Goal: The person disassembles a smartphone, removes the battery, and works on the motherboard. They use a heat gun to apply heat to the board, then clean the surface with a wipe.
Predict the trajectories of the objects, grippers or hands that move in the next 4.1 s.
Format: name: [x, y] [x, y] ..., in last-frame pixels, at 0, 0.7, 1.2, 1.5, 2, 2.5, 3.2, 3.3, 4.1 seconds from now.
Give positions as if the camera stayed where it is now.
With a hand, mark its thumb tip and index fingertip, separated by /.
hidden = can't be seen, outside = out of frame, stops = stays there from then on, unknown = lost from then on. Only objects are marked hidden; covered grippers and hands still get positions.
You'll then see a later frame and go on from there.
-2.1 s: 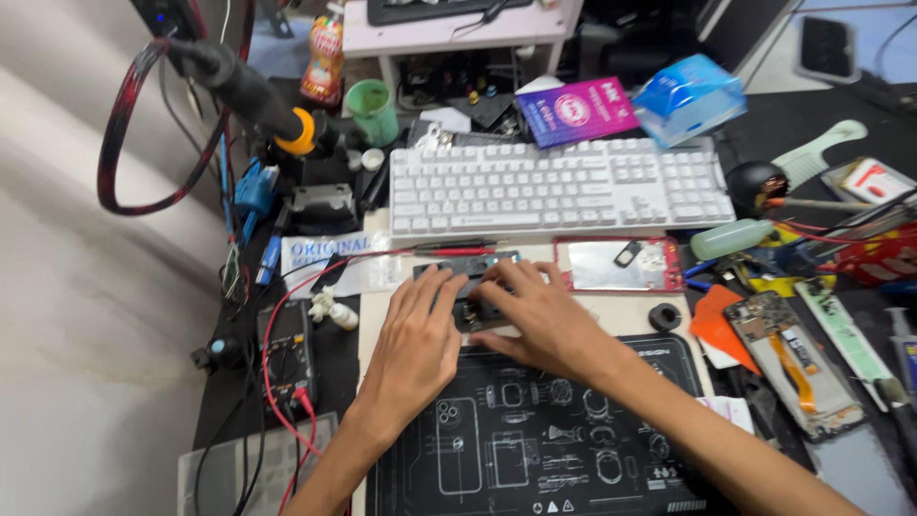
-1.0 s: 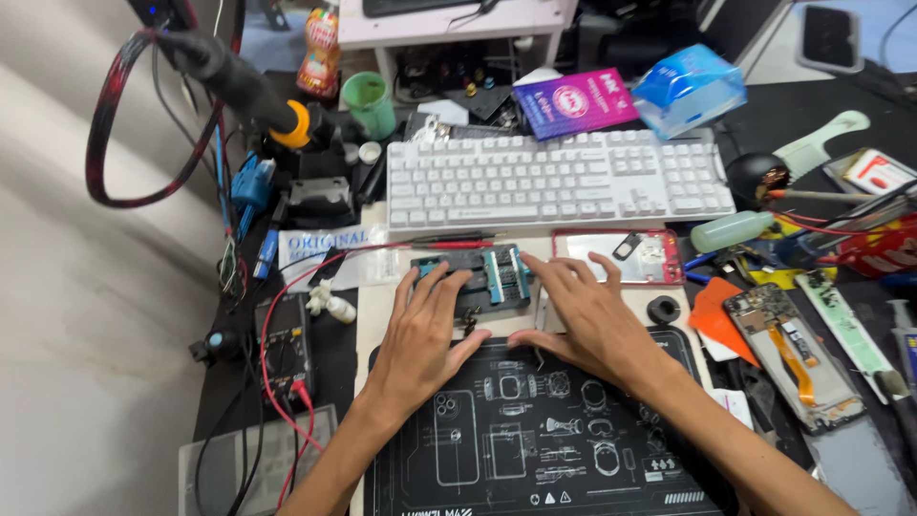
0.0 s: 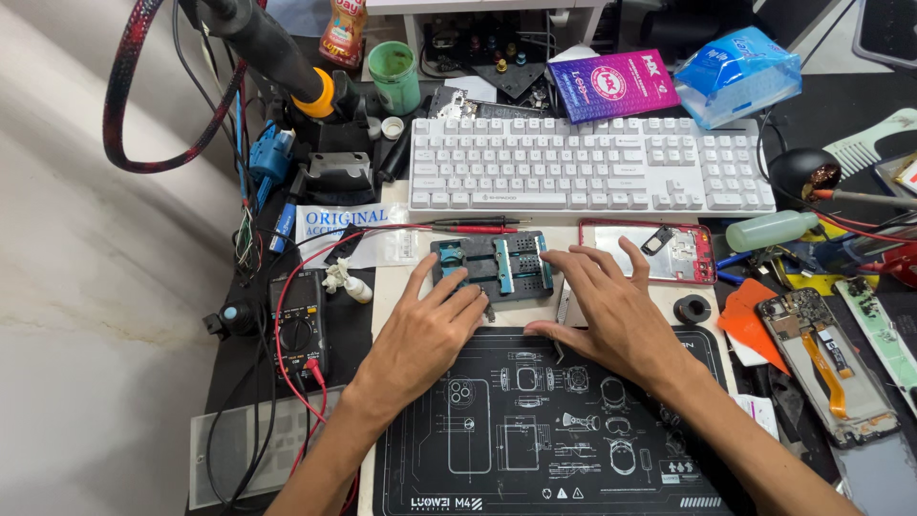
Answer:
grey and teal circuit board holder: [493, 268] [490, 271] [487, 271] [487, 273] [485, 273] [487, 273] [490, 276] [490, 275] [506, 293]
left hand: [480, 321]/[480, 298] [486, 322]/[481, 272] [489, 320]/[482, 263] [489, 322]/[485, 263] [487, 321]/[483, 261] [487, 324]/[486, 262] [487, 330]/[483, 260] [492, 334]/[482, 261] [395, 286]/[359, 241]
right hand: [530, 334]/[551, 255] [526, 324]/[549, 251] [521, 320]/[544, 248] [521, 322]/[544, 256] [516, 322]/[538, 251] [522, 312]/[546, 248] [509, 314]/[511, 227] [510, 316]/[510, 231] [527, 342]/[520, 255]

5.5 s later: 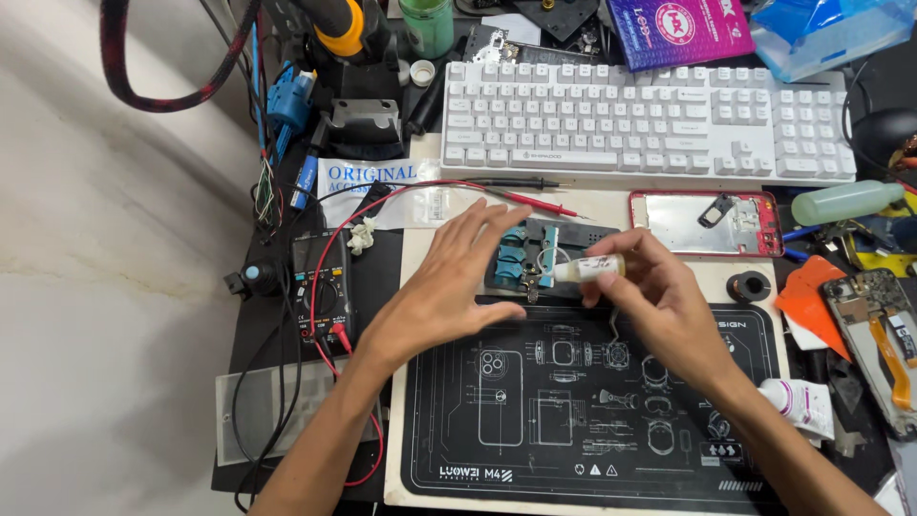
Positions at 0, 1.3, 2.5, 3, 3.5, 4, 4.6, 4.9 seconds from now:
small flux bottle: [590, 268] [600, 292] [601, 292] [603, 294] [595, 300] [593, 302] [596, 303] [609, 288]
left hand: [523, 318]/[525, 208] [524, 311]/[533, 225] [526, 309]/[532, 229] stops
right hand: [602, 274]/[589, 259] [602, 305]/[598, 281] [603, 304]/[598, 285] [603, 308]/[600, 286] [594, 313]/[595, 290] [593, 314]/[592, 294] [594, 317]/[592, 294] [614, 309]/[614, 279]

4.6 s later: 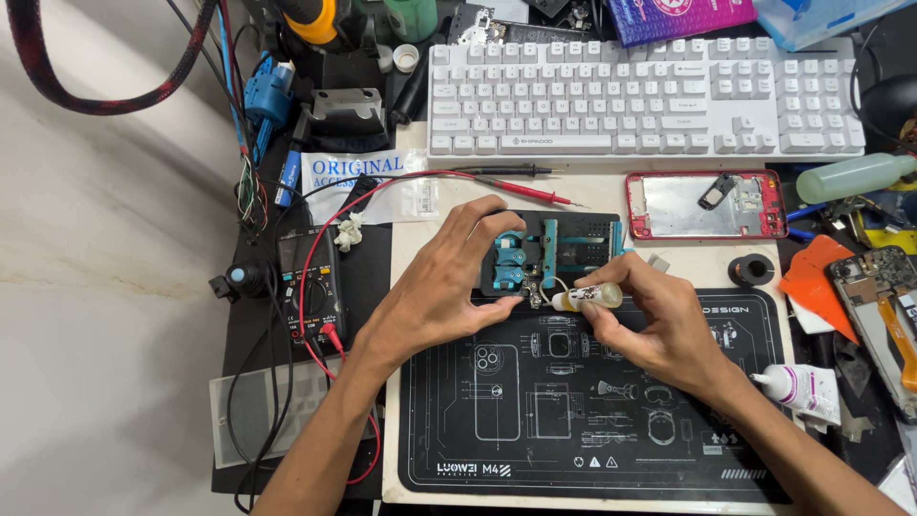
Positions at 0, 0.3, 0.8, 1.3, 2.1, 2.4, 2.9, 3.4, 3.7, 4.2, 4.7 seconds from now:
small flux bottle: [590, 297] [604, 282] [686, 208] [700, 205] [613, 179] stops
black and orange heat gun: [307, 14] [307, 14] [307, 14] [307, 14] outside outside [243, 8] [409, 144] [404, 159] [400, 191] [404, 193]
left hand: [515, 306]/[517, 225] [512, 305]/[516, 227] [516, 297]/[509, 226] [418, 176]/[409, 181] outside outside [348, 41]/outside [451, 178]/[448, 133] [454, 187]/[446, 136] [452, 204]/[434, 161] [455, 205]/[442, 167]
right hand: [588, 312]/[586, 288] [608, 303]/[608, 272] [674, 232]/[698, 204] [687, 225]/[707, 194] [614, 192]/[631, 144] [635, 265]/[625, 237] [652, 313]/[619, 284] [826, 370]/[780, 364] [827, 378]/[785, 364] [854, 404]/[802, 374] [830, 415]/[801, 370]

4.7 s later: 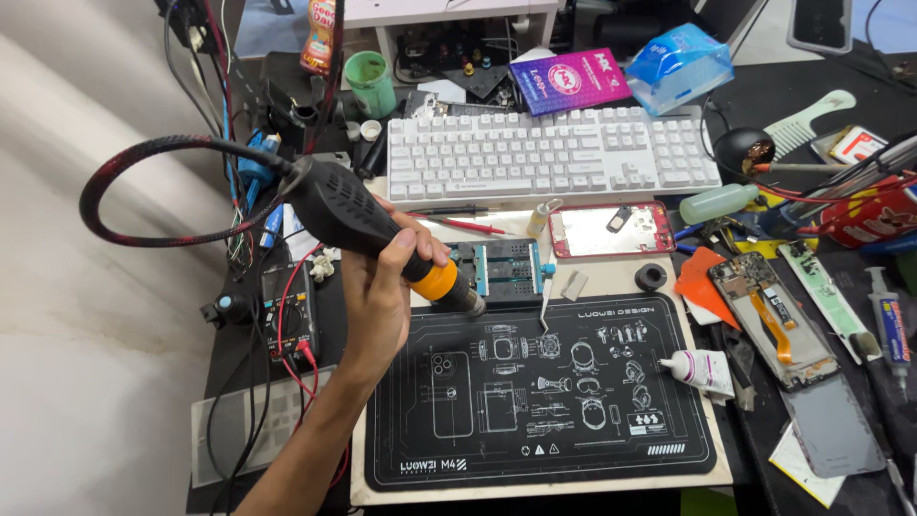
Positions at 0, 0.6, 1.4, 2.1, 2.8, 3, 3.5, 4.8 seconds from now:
curved metal tweezers: [546, 301] [546, 301] [553, 301] [540, 321] [572, 297] [565, 302] stops
right hand: [704, 379]/[685, 352] [637, 397]/[645, 366] [576, 336]/[545, 312] [546, 337]/[537, 320] [578, 317]/[555, 306] [572, 319]/[549, 311] stops

